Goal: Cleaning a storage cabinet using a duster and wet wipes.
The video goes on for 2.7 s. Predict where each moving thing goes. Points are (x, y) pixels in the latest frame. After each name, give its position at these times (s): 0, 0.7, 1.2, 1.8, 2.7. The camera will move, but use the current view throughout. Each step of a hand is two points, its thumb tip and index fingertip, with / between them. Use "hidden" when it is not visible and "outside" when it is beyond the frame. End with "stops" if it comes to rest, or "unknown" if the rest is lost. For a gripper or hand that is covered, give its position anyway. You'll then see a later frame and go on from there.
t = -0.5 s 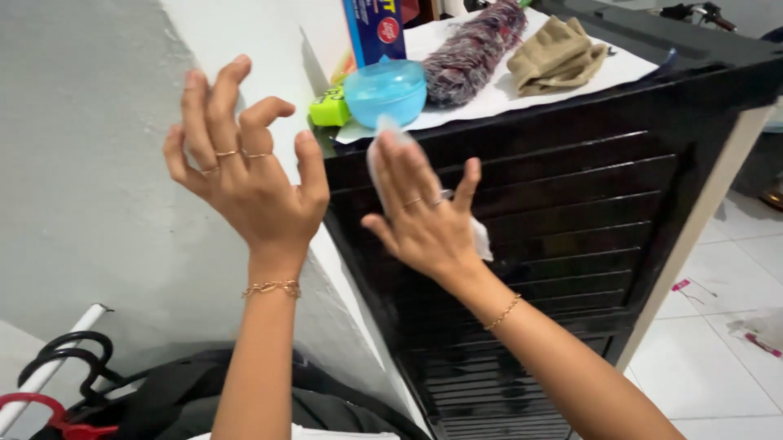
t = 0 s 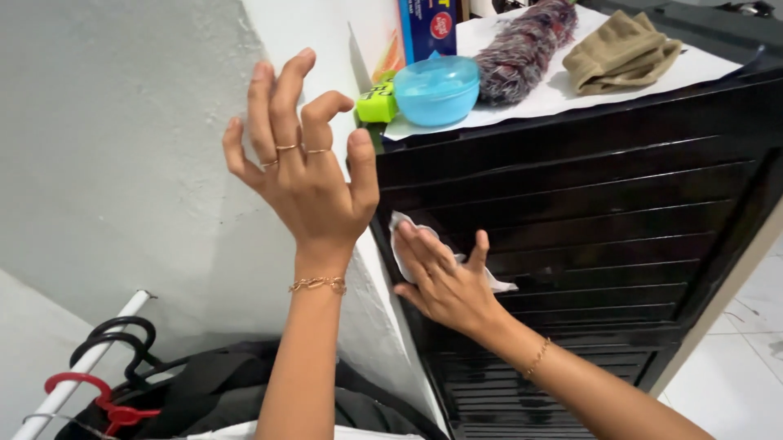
white wet wipe: (431, 251) (434, 342) (466, 341) (604, 342) (645, 330)
left hand: (352, 130)/(348, 115) (346, 130)/(347, 118) (344, 131)/(347, 121) (351, 129)/(337, 122) (544, 359)/(541, 348)
right hand: (389, 286)/(393, 233) (441, 359)/(424, 332) (487, 343)/(452, 333) (619, 343)/(587, 321) (646, 346)/(652, 309)

